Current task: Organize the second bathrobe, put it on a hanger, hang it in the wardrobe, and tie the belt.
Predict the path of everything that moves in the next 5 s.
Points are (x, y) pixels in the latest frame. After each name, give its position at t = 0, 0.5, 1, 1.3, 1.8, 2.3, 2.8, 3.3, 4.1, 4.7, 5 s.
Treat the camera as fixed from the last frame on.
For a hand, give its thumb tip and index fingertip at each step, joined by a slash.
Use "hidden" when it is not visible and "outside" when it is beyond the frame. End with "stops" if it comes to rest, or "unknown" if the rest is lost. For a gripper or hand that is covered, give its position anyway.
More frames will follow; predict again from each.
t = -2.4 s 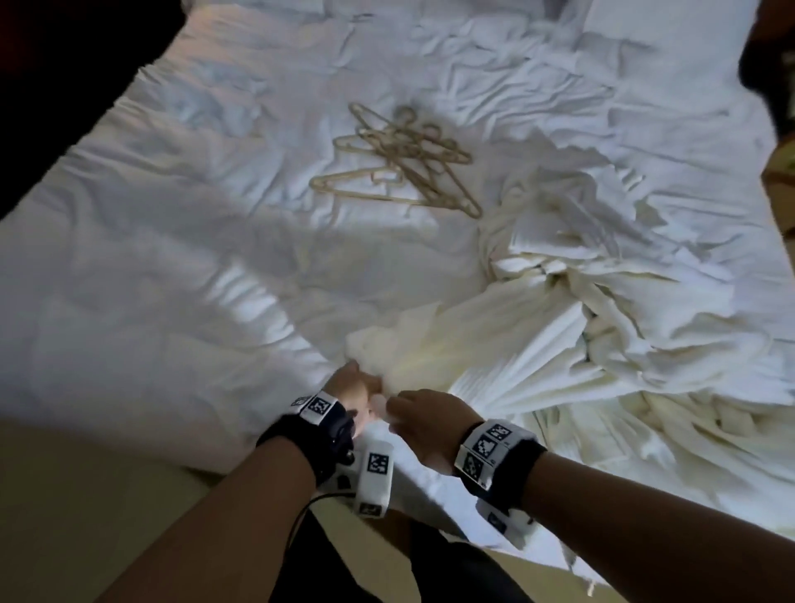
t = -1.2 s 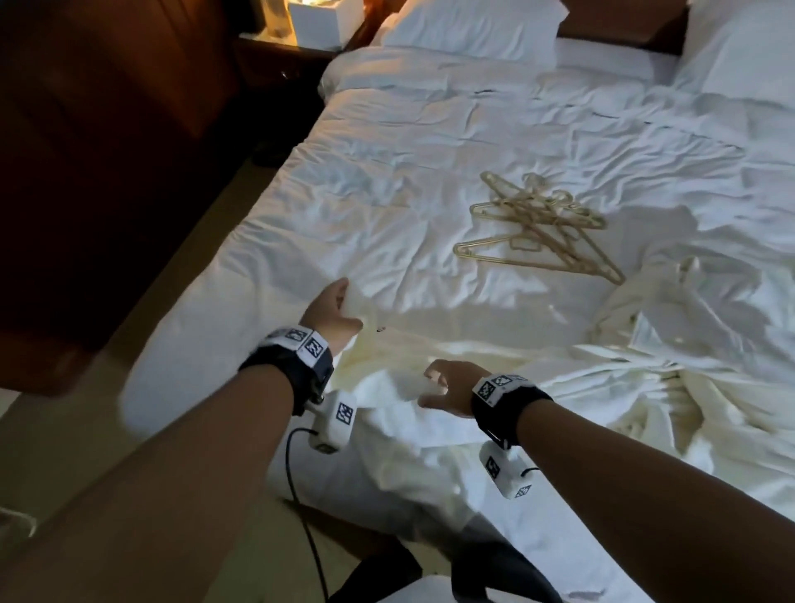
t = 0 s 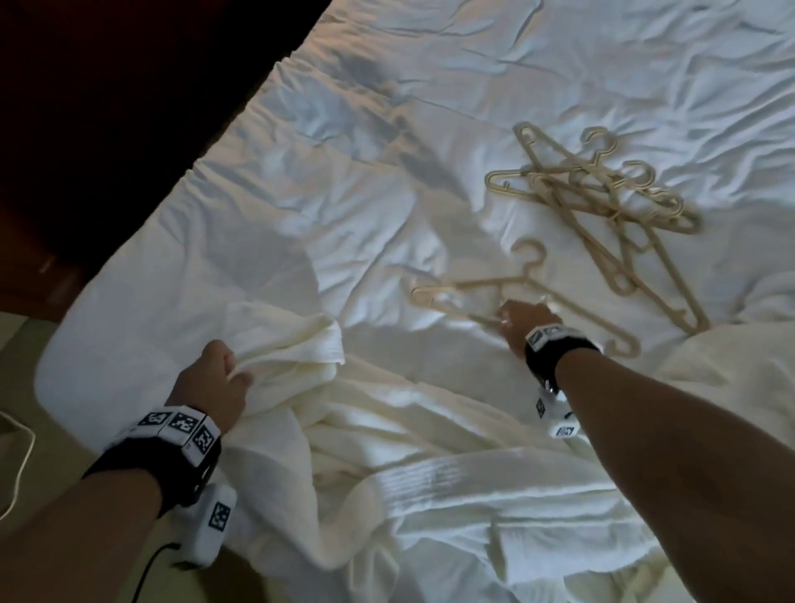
white bathrobe with belt: (416, 466) (292, 498) (189, 571) (191, 586) (259, 550) (247, 535) (254, 524) (233, 544) outside outside outside
beige plastic hanger: (524, 298) (327, 360) (147, 445) (73, 494) (58, 482) (44, 478) (30, 486) (41, 488) (25, 529) (32, 568) (22, 553)
left hand: (245, 374)/(228, 372) (169, 418)/(160, 389) (18, 434)/(46, 438) (30, 430)/(70, 421) (50, 398)/(69, 407) (64, 396)/(52, 391) (57, 383)/(57, 385) (47, 394)/(53, 399) (4, 422)/(2, 425) outside/(27, 460) outside
right hand: (499, 320)/(501, 318) (327, 383)/(327, 378) (144, 476)/(202, 484) (76, 587)/(161, 529) (48, 566)/(122, 530) (38, 560)/(103, 528) (20, 572)/(93, 533) (35, 575)/(100, 537) (75, 450)/(79, 466) (41, 510)/(79, 506) (35, 509)/(68, 497)

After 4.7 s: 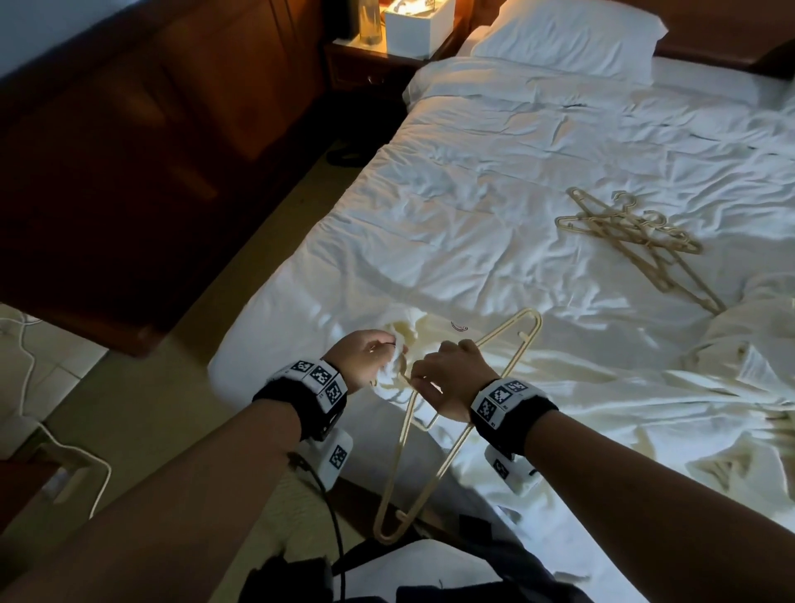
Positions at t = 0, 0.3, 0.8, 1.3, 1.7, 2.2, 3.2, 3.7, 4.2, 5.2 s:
white bathrobe with belt: (522, 460) (511, 465) (502, 442) (502, 434) (528, 409) (573, 368) (510, 395) outside hidden hidden
beige plastic hanger: (437, 400) (439, 386) (432, 372) (413, 401) (425, 403) (473, 378) (363, 401) hidden hidden hidden
left hand: (391, 346)/(402, 350) (386, 353)/(386, 342) (386, 363)/(386, 368) (395, 351)/(387, 394) (401, 360)/(400, 404) (422, 317)/(445, 360) (242, 442)/(328, 432) unknown
right hand: (415, 379)/(420, 386) (419, 374)/(420, 376) (412, 356)/(405, 363) (409, 357)/(381, 319) (457, 305)/(443, 301) (574, 268)/(557, 263) (359, 380)/(373, 309) unknown

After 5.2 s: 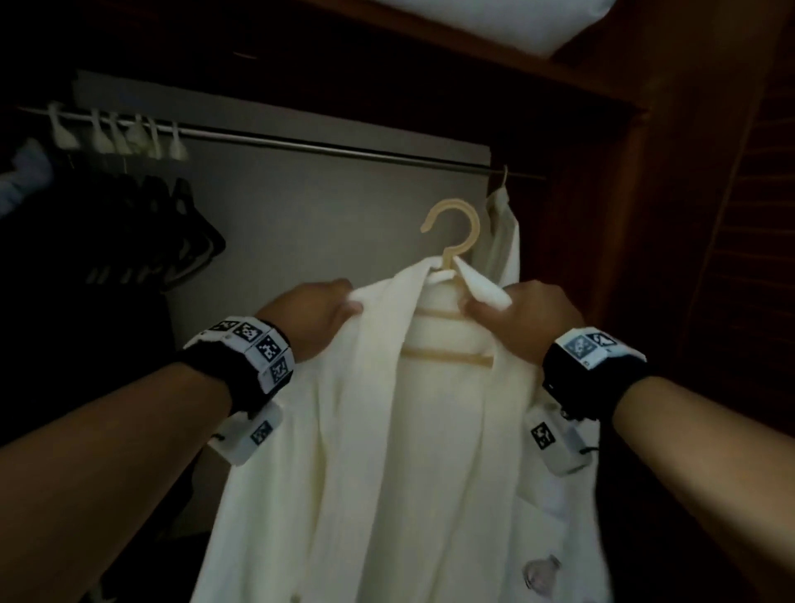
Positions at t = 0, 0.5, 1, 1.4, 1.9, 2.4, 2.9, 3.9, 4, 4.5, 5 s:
white bathrobe with belt: (416, 441) (423, 307) (415, 245) (432, 260) (434, 266) (419, 268) (419, 260) (412, 270) (411, 276) (417, 297) (418, 303)
beige plastic hanger: (445, 311) (434, 244) (424, 190) (437, 213) stops
left hand: (357, 307)/(346, 300) (380, 237)/(365, 242) (387, 185)/(381, 194) (400, 212)/(395, 217) (392, 211)/(383, 210) (396, 215)/(375, 214) (404, 186)/(401, 197) (425, 200)/(413, 191) (427, 203)/(412, 194) (402, 227)/(376, 212) (401, 231)/(376, 209)
right hand: (459, 302)/(497, 323) (469, 243)/(475, 241) (449, 179)/(455, 180) (460, 206)/(466, 207) (487, 213)/(509, 198) (445, 217)/(471, 199) (452, 181)/(454, 195) (456, 205)/(453, 196) (452, 213)/(457, 202) (449, 236)/(469, 208) (455, 239)/(473, 207)

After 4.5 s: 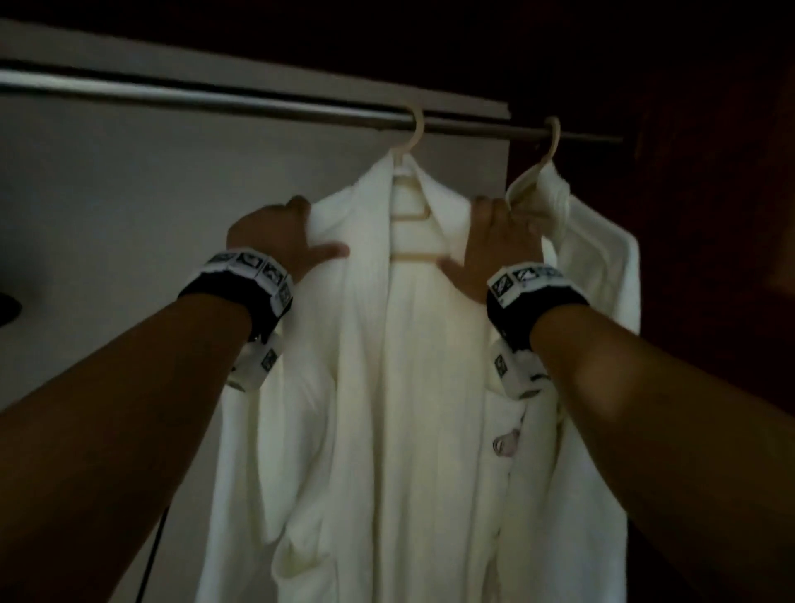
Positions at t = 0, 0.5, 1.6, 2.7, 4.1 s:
white bathrobe with belt: (385, 385) (389, 392) (424, 402) (432, 413) (399, 407)
left hand: (346, 249)/(297, 220) (347, 255)/(297, 214) (287, 512)/(277, 501) (342, 529)/(342, 475) (274, 532)/(268, 546)
right hand: (442, 260)/(479, 202) (456, 263)/(487, 199) (351, 512)/(386, 496) (421, 579)/(425, 565) (359, 561)/(421, 518)

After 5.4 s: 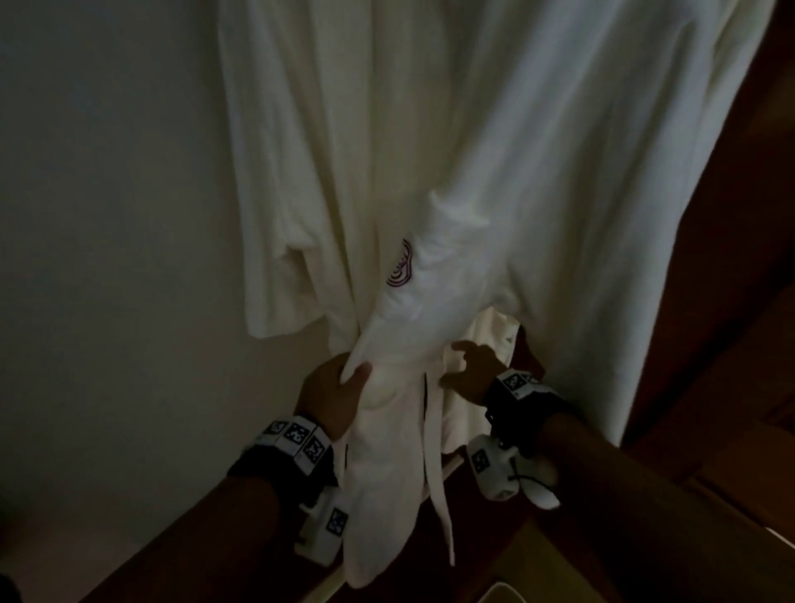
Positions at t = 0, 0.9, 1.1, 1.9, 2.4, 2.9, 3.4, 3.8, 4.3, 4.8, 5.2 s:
white bathrobe with belt: (441, 230) (492, 278) (506, 295) (457, 283) (426, 257) (397, 274) (380, 283) (376, 261) (387, 282) (384, 279) (377, 278)
left hand: (366, 358)/(369, 357) (445, 404)/(431, 407) (442, 478)/(446, 440) (420, 528)/(431, 508) (428, 483)/(397, 514) (433, 532)/(434, 507) (371, 497)/(365, 466) (363, 540)/(356, 531) (301, 509)/(321, 498) (378, 518)/(389, 512) (371, 468)/(389, 457)
right hand: (436, 378)/(456, 346) (590, 449)/(545, 419) (615, 542)/(584, 503) outside/(535, 592) (425, 515)/(438, 517) (420, 458)/(437, 457) (503, 514)/(463, 476) (350, 378)/(357, 373) (451, 469)/(446, 476) (431, 451)/(439, 424) (424, 471)/(457, 459)

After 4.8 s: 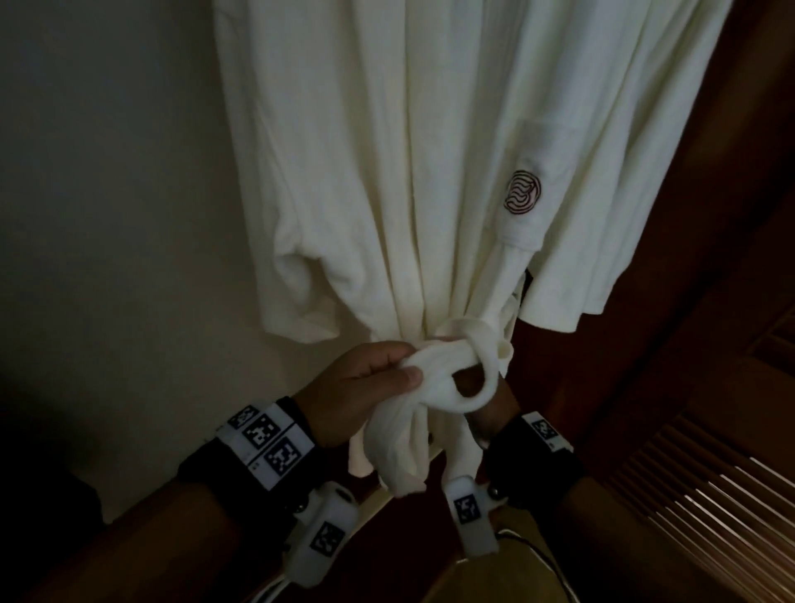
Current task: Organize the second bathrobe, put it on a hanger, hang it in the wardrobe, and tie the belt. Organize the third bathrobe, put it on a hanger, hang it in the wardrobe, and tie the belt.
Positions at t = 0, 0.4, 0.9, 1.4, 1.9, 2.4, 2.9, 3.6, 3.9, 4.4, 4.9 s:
white bathrobe with belt: (416, 205) (409, 208) (414, 195) (420, 173) (439, 164) (428, 103) outside outside outside outside hidden
left hand: (418, 368)/(422, 381) (410, 341)/(420, 347) (418, 328)/(418, 338) (363, 266)/(366, 268) (290, 294)/(286, 293) outside outside outside outside outside unknown
right hand: (451, 354)/(456, 339) (445, 375)/(471, 369) (425, 369)/(428, 358) (438, 258)/(435, 304) (543, 292)/(540, 316) outside outside outside outside outside unknown

